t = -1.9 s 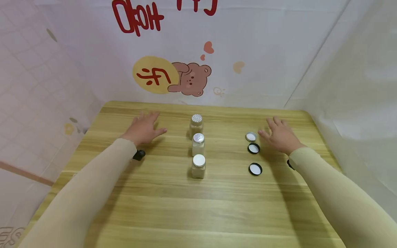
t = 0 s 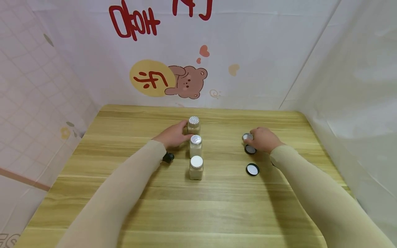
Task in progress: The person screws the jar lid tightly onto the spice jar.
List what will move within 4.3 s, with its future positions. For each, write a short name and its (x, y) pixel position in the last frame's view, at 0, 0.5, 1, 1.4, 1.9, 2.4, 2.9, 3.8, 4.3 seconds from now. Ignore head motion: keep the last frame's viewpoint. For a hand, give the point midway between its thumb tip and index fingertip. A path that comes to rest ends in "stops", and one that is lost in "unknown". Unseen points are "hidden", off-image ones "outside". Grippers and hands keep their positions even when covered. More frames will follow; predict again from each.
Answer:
silver metal jar lid: (247, 137) (246, 137) (245, 137) (244, 135) (239, 133) (233, 129) (226, 128) (212, 123) (208, 122)
right hand: (249, 139) (248, 141) (247, 140) (245, 138) (239, 135) (233, 130) (225, 129) (211, 125) (206, 123)

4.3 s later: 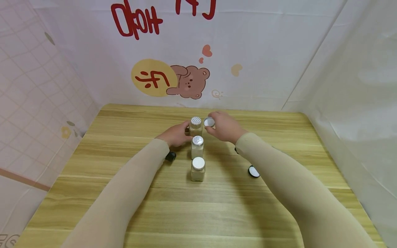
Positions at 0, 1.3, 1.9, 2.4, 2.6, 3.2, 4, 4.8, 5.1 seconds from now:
silver metal jar lid: (210, 123) (207, 121) (207, 119) (206, 119) (206, 118) (203, 118) (196, 119) stops
right hand: (208, 123) (205, 123) (204, 121) (203, 120) (202, 120) (199, 120) (195, 123) stops

